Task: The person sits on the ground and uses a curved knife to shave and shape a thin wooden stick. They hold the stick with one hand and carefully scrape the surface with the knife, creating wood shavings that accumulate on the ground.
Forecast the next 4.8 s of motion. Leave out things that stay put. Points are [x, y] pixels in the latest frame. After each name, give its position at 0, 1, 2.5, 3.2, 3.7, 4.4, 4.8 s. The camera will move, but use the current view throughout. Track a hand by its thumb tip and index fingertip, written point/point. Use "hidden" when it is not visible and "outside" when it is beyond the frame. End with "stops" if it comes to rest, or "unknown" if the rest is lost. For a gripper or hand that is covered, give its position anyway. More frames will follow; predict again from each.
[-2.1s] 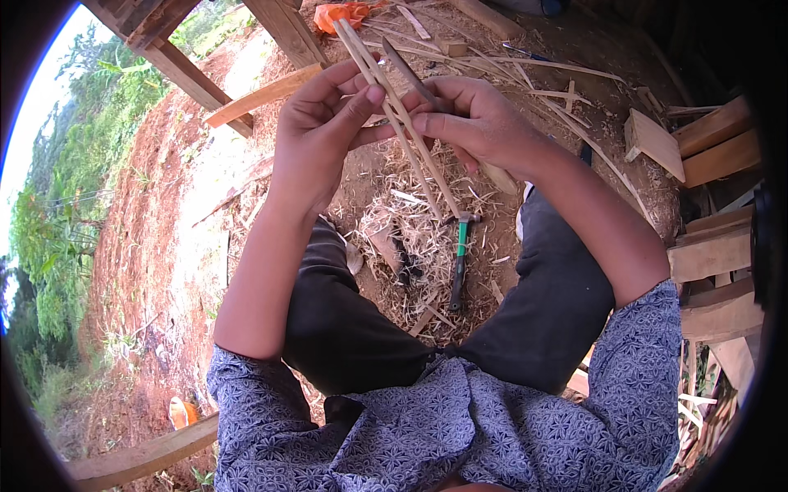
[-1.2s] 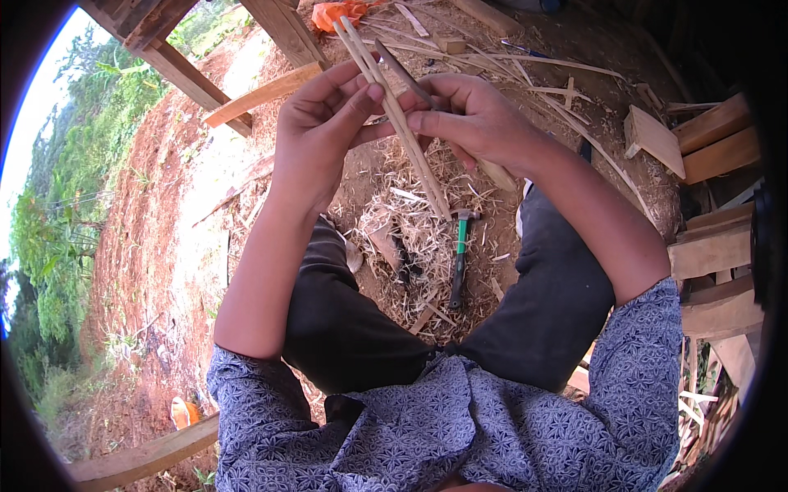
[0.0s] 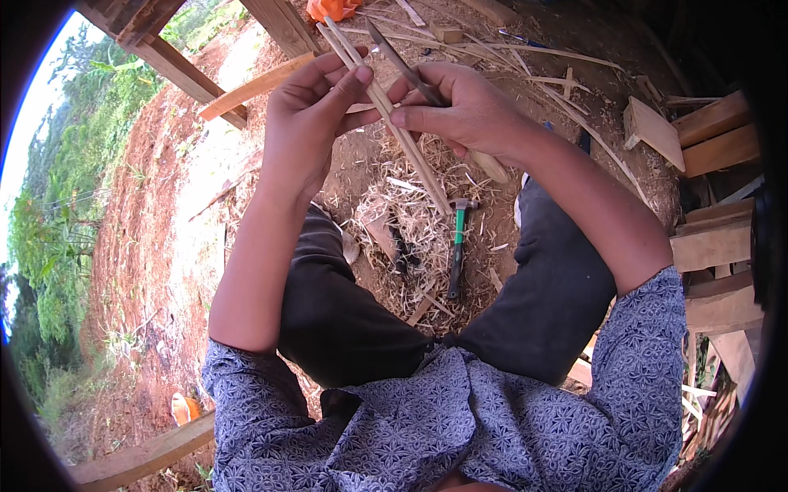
curved knife with wooden handle: [435, 101] [448, 114] [458, 100] [494, 95] [510, 97] [507, 88] [520, 69]
thin wooden strip: [393, 111] [378, 96] [384, 82] [401, 97] [404, 81] [366, 91] [350, 40]
thin wooden strip: [385, 114] [373, 101] [378, 89] [400, 104] [405, 90] [367, 98] [350, 46]
left hand: [364, 73]/[363, 60] [335, 58]/[333, 42] [348, 65]/[277, 19] [355, 110]/[341, 102] [348, 98]/[331, 100] [364, 105]/[340, 90] [259, 58]/[222, 57]
right hand: [393, 117]/[393, 101] [409, 135]/[404, 115] [424, 115]/[421, 98] [459, 97]/[458, 99] [478, 76]/[460, 77] [466, 91]/[464, 86] [482, 65]/[480, 60]

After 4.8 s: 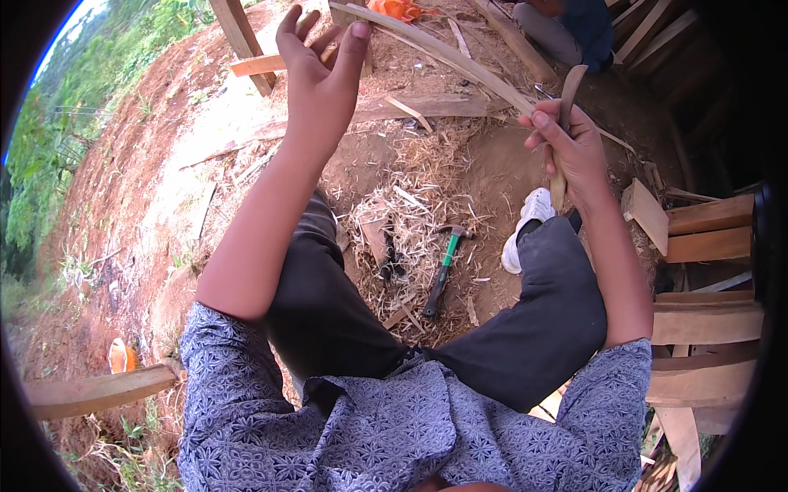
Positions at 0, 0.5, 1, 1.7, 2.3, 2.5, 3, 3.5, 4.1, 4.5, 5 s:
curved knife with wooden handle: [564, 128] [549, 131] [548, 130] [548, 130] [560, 128] [566, 136] [582, 138] [581, 138] [571, 136] [575, 132] [592, 133]
thin wooden strip: [443, 49] [436, 52] [433, 53] [428, 53] [433, 59] [437, 59] [443, 56] [441, 57] [446, 63] [449, 60] [476, 41]
thin wooden strip: [441, 54] [429, 60] [426, 61] [422, 61] [431, 64] [434, 63] [439, 61] [438, 61] [440, 71] [395, 93] [389, 69]
left hand: [368, 27]/[323, 9] [367, 32]/[382, 16] [366, 26]/[384, 15] [352, 27]/[369, 14] [341, 29]/[364, 20] [349, 29]/[374, 16] [346, 26]/[375, 11] [348, 26]/[374, 15] [355, 28]/[381, 17] [331, 28]/[350, 18] [327, 32]/[329, 12]
right hand: [535, 114]/[533, 108] [517, 123]/[520, 113] [514, 123]/[521, 115] [519, 117]/[516, 115] [535, 111]/[521, 108] [539, 118]/[531, 114] [548, 124]/[548, 113] [552, 118]/[547, 123] [547, 113]/[536, 120] [548, 118]/[533, 107] [563, 111]/[553, 103]

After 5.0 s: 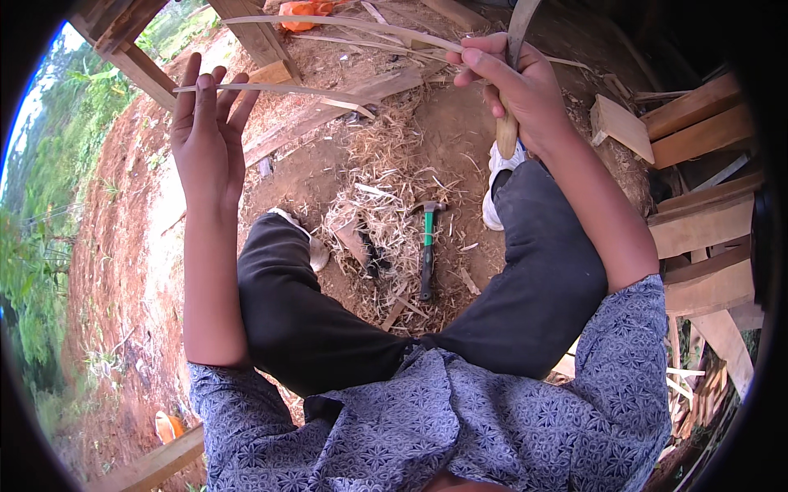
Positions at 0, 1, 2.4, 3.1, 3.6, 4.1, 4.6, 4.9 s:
curved knife with wooden handle: [512, 64] [486, 81] [460, 93] [447, 86] [433, 87] [427, 75] [372, 100] [377, 114]
thin wooden strip: [347, 22] [302, 70] [277, 76] [274, 71] [261, 78] [242, 81] [283, 77] [293, 82]
thin wooden strip: [278, 87] [292, 80] [273, 86] [270, 79] [259, 86] [243, 90] [282, 87] [289, 91]
left hand: [204, 83]/[204, 60] [168, 91]/[189, 70] [185, 78]/[158, 65] [181, 79]/[159, 69] [335, 86]/[341, 73] [280, 63]/[297, 59] [304, 70]/[326, 65] [310, 74]/[338, 70]
right hand: [469, 53]/[457, 49] [441, 86]/[425, 77] [412, 101]/[411, 91] [393, 95]/[400, 88] [380, 105]/[384, 94] [400, 75]/[385, 94] [342, 130]/[352, 105] [341, 147]/[366, 105]

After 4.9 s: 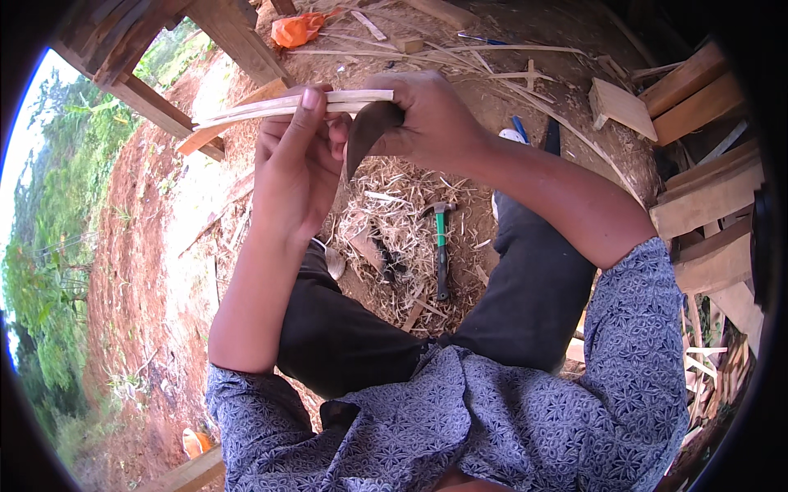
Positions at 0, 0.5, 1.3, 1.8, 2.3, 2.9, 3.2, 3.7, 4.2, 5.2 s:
curved knife with wooden handle: [373, 123] [390, 113] [438, 78] [476, 59] [502, 96] [495, 111] [499, 178] [510, 199] [454, 210] [465, 226]
thin wooden strip: [291, 101] [298, 99] [262, 118] [311, 111] [365, 88] [392, 157] [408, 177] [430, 205] [341, 208] [378, 243]
thin wooden strip: [288, 111] [295, 110] [254, 126] [164, 256] [343, 433] [350, 449] stops
hammer with green and black handle: [442, 247] [442, 247] [442, 247] [442, 247] [442, 247] [442, 247] [442, 247] [442, 247] [442, 247] [472, 264]
left hand: [306, 93]/[332, 86] [307, 93]/[334, 83] [289, 104]/[308, 103] [209, 245]/[209, 242] [376, 446]/[361, 447] [273, 410]/[272, 418] [402, 260]/[380, 224] [429, 236]/[427, 241] [364, 231]/[341, 230] [399, 257]/[374, 241]
right hand: [342, 158]/[362, 115] [351, 140]/[394, 94] [378, 89]/[372, 106] [432, 55]/[419, 73] [463, 55]/[456, 65] [458, 102]/[457, 108] [426, 153]/[438, 158] [472, 197]/[488, 198] [451, 227]/[475, 220] [446, 216]/[454, 223]

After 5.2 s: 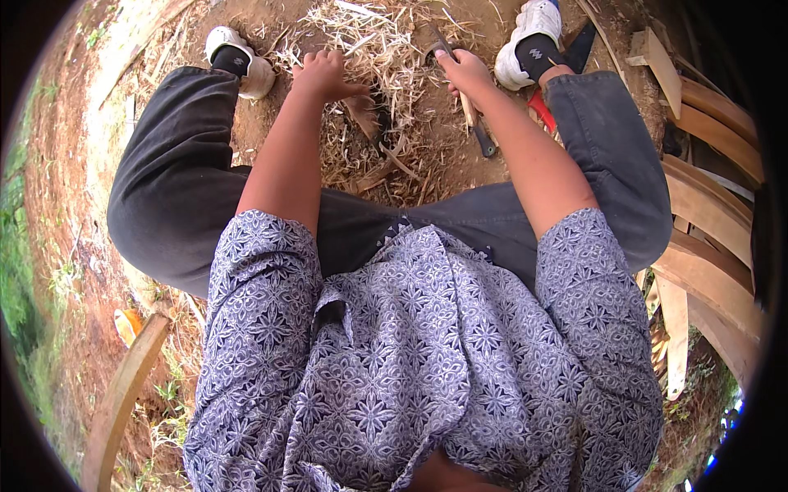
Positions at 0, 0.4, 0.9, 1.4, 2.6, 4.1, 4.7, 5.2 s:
curved knife with wooden handle: [457, 74] [422, 76] [380, 93] [381, 99] outside hidden outside outside
thin wooden strip: [336, 65] [352, 86] [342, 108] [347, 102] hidden hidden hidden outside
hammer with green and black handle: [474, 121] [466, 84] stops
left hand: [361, 86]/[331, 63] [347, 97]/[334, 102] [347, 112]/[335, 127] [342, 110]/[335, 124] unknown
right hand: [437, 54]/[442, 66] [403, 58]/[402, 70] [384, 100]/[378, 84] [384, 101]/[379, 89] unknown

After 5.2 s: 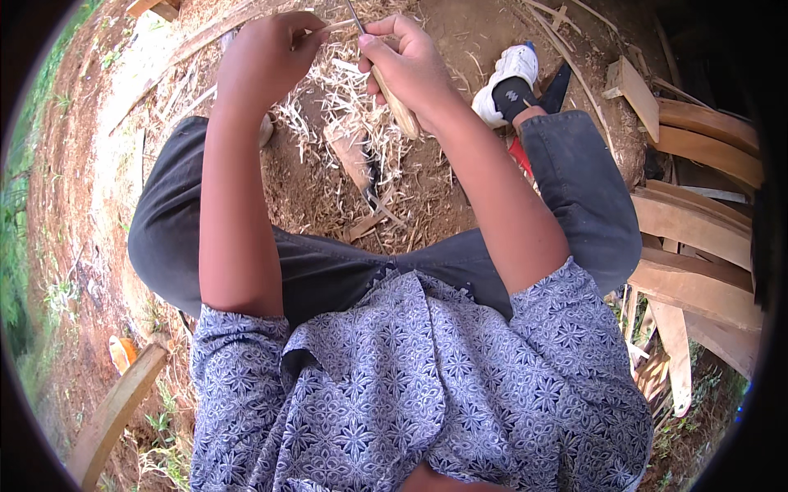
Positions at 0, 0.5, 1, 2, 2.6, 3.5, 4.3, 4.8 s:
curved knife with wooden handle: [374, 64] [357, 173] [347, 162] [351, 148] stops
thin wooden strip: [323, 30] [299, 153] [302, 146] stops
hammer with green and black handle: [446, 146] [446, 146] [446, 146] [444, 148] [371, 129] [358, 125] [370, 118] [371, 141]
left hand: [325, 33]/[313, 30] [335, 143]/[325, 138] [357, 160]/[336, 159] [364, 165]/[364, 176] [365, 164]/[370, 175] [362, 164]/[363, 180] stops
right hand: [360, 43]/[362, 40] [349, 142]/[352, 143] [339, 140]/[349, 139] [435, 149]/[453, 143] [397, 127]/[389, 109] [387, 121]/[378, 98] [400, 113]/[389, 92] [384, 124]/[374, 108]

